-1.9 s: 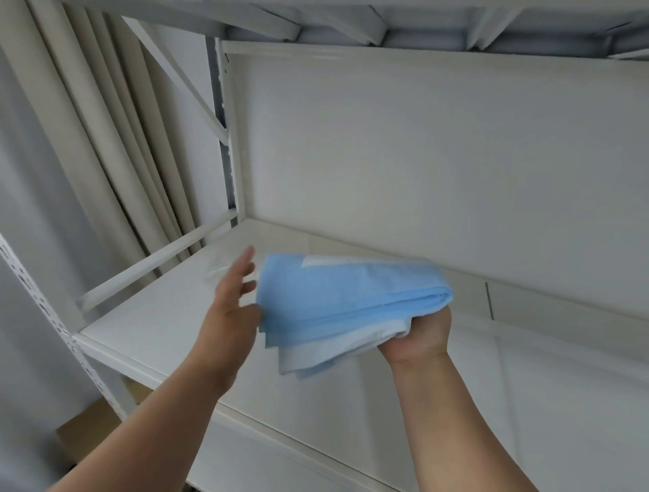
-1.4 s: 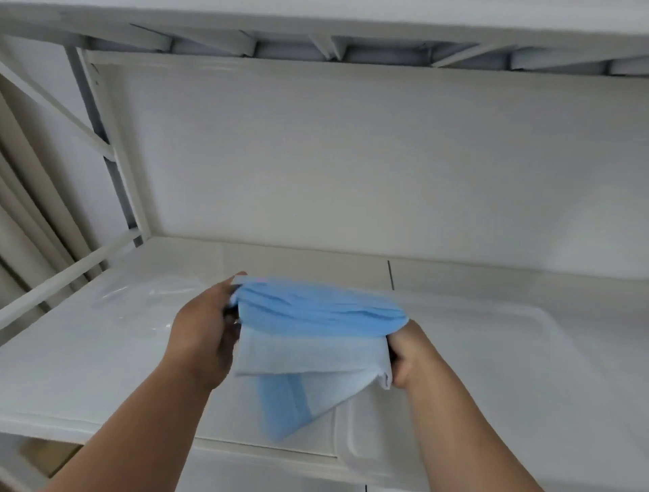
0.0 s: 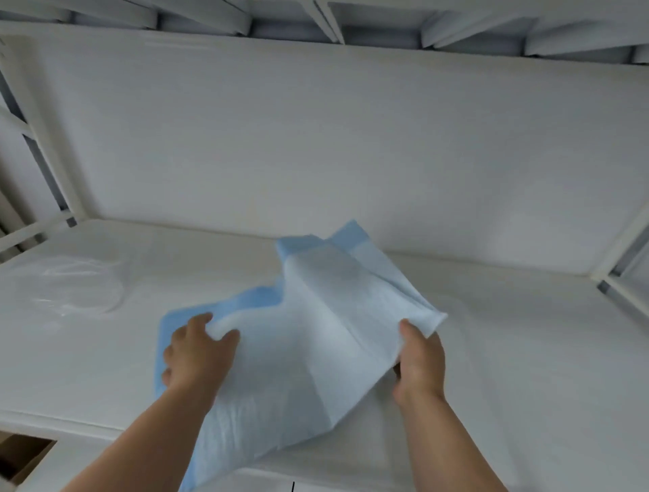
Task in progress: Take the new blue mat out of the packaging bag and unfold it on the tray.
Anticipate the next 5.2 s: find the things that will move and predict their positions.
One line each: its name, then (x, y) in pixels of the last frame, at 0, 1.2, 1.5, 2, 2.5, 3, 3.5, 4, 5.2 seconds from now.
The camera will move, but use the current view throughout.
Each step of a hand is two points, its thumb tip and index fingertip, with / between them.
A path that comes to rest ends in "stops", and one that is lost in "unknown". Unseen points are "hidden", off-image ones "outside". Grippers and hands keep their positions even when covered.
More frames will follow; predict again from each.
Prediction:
blue and white mat: (299, 350) (296, 366) (295, 365) (302, 366) (372, 328) (376, 349) (350, 365) (357, 360) (353, 341)
left hand: (234, 331)/(208, 315) (338, 336)/(350, 289) (339, 331)/(344, 326) (325, 315)/(309, 319) (359, 280)/(367, 232) (312, 345)/(312, 349) (307, 350)/(292, 326) (286, 314)/(279, 331) (240, 338)/(209, 307)
right hand: (397, 322)/(400, 315) (379, 345)/(387, 357) (369, 351)/(361, 350) (406, 364)/(414, 369) (509, 315)/(506, 317) (430, 400)/(443, 402) (399, 362)/(418, 329) (432, 324)/(432, 342) (485, 346)/(508, 327)

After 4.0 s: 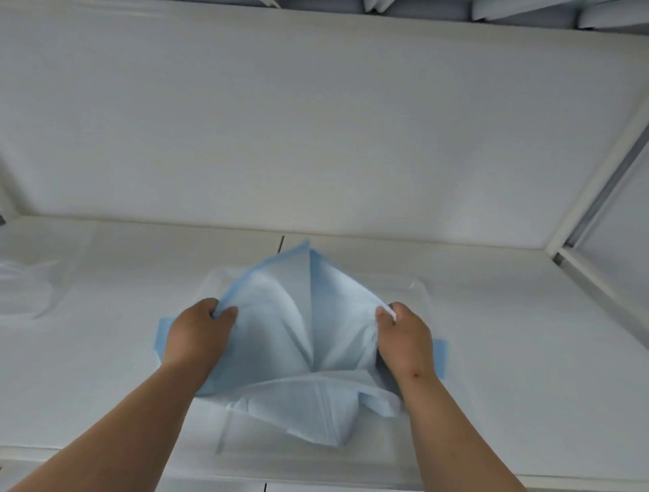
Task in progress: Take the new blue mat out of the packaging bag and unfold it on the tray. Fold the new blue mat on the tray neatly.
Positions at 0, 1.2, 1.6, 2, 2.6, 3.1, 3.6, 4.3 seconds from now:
blue and white mat: (307, 350) (301, 331) (298, 328) (291, 327) (279, 358) (281, 361) (306, 357) (295, 351)
left hand: (231, 307)/(225, 326) (178, 336)/(142, 306) (268, 417)/(270, 370) (255, 384)/(259, 394) (271, 435)/(259, 451) (368, 482)/(360, 398) (449, 482)/(421, 405) (435, 461)/(408, 398)
right hand: (385, 307)/(385, 325) (436, 326)/(459, 304) (373, 424)/(356, 389) (392, 381)/(383, 387) (449, 419)/(444, 430) (456, 408)/(457, 386) (459, 399)/(464, 363) (462, 390)/(462, 384)

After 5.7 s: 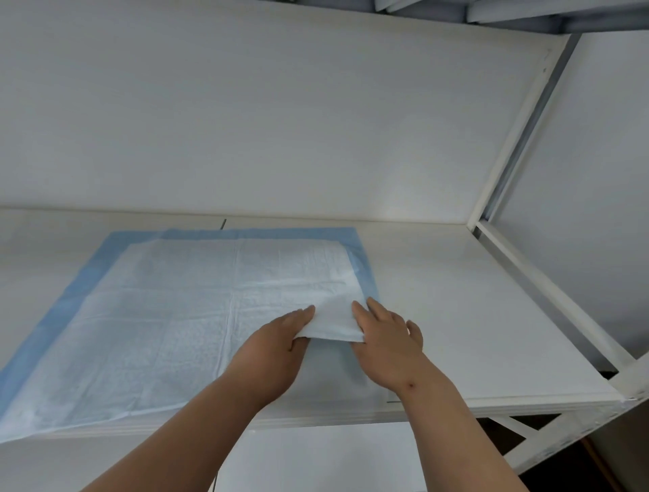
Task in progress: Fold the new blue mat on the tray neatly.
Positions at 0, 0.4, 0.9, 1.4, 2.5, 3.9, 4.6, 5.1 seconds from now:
blue and white mat: (218, 317) (214, 320) (209, 325) (204, 325) (221, 324) (169, 335) (162, 351) (159, 354)
left hand: (302, 328)/(312, 298) (307, 383)/(327, 341) (284, 355)/(289, 302) (327, 398)/(309, 323) (337, 425)/(361, 376) (95, 273)/(29, 235) (124, 364)/(97, 374) (75, 354)/(116, 321)
right hand: (352, 334)/(352, 300) (356, 376)/(347, 332) (311, 317)/(320, 291) (315, 367)/(293, 346) (326, 286)/(325, 299) (250, 340)/(261, 313) (307, 318)/(314, 306) (328, 336)/(335, 334)

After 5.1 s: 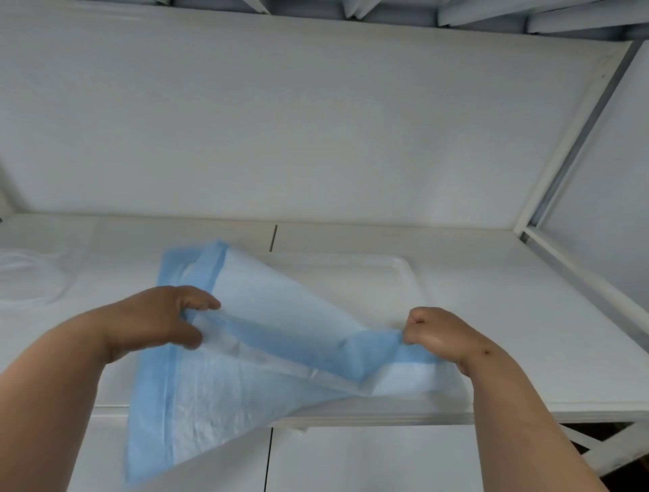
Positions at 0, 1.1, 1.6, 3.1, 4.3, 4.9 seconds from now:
blue and white mat: (259, 350) (261, 343) (255, 351) (259, 356) (333, 296) (326, 308)
left hand: (196, 347)/(218, 319) (189, 300)/(204, 281) (152, 339)/(180, 311) (222, 349)/(246, 330) (396, 281)/(386, 223) (363, 350)/(352, 307)
right hand: (406, 337)/(416, 334) (437, 326)/(420, 318) (434, 339)/(421, 321) (314, 365)/(321, 328) (416, 310)/(408, 314) (420, 328)/(416, 316)

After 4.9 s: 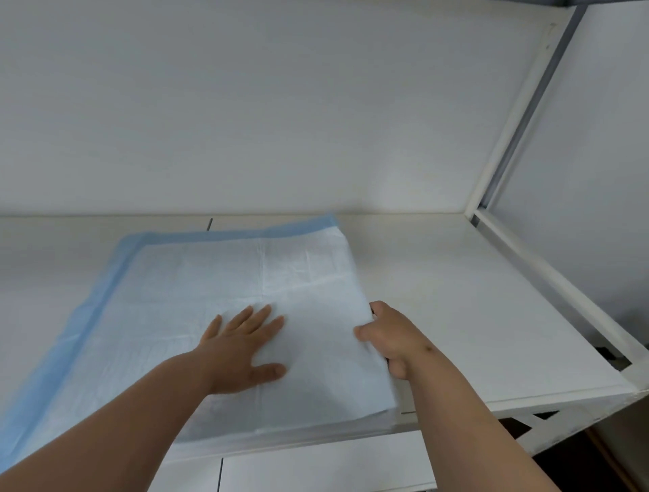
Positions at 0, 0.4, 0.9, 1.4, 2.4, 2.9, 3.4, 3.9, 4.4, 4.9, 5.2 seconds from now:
blue and white mat: (228, 330) (211, 336) (197, 350) (197, 350) (197, 350) (197, 350) (191, 353) (213, 345) (231, 346) (220, 341) (224, 331)
left hand: (285, 368)/(284, 313) (297, 381)/(293, 323) (279, 384)/(273, 324) (249, 395)/(245, 333) outside/(85, 402) outside/(60, 412) (12, 471)/(50, 450) (34, 421)/(56, 369) (128, 428)/(152, 420) (23, 417)/(36, 416) (111, 336)/(86, 333)
right hand: (354, 334)/(353, 319) (366, 330)/(355, 291) (306, 354)/(330, 306) (289, 354)/(317, 312) (163, 402)/(179, 348) (94, 414)/(117, 359) (106, 397)/(128, 348) (135, 344)/(152, 323) (143, 340)/(135, 348) (115, 373)/(135, 346) (119, 370)/(136, 342)

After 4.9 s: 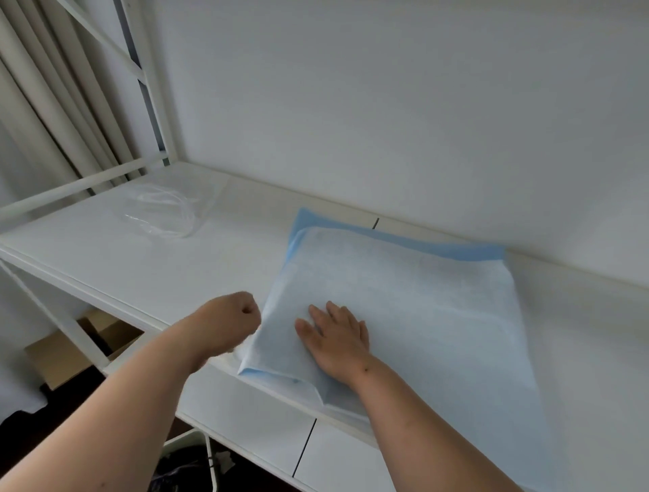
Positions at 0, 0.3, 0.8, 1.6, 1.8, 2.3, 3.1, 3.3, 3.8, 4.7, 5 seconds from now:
blue and white mat: (401, 335) (397, 326) (409, 328) (438, 342) (439, 340) (433, 330) (430, 330) (434, 329) (434, 329) (433, 335) (431, 339)
left hand: (249, 324)/(254, 327) (304, 291)/(283, 280) (338, 285)/(341, 283) (430, 336)/(413, 299) (428, 345)/(402, 303) (430, 368)/(431, 351) (430, 367)/(427, 337) (433, 351)/(411, 351) (417, 346)/(403, 328) (371, 314)/(373, 321) (386, 338)/(371, 307)
right hand: (300, 320)/(310, 305) (303, 319)/(312, 302) (332, 288)/(319, 287) (459, 295)/(450, 301) (451, 275)/(443, 294) (431, 260)/(431, 275) (441, 236)/(438, 240) (427, 226)/(427, 229) (416, 229)/(423, 230) (399, 262)/(403, 262) (388, 288)/(398, 268)

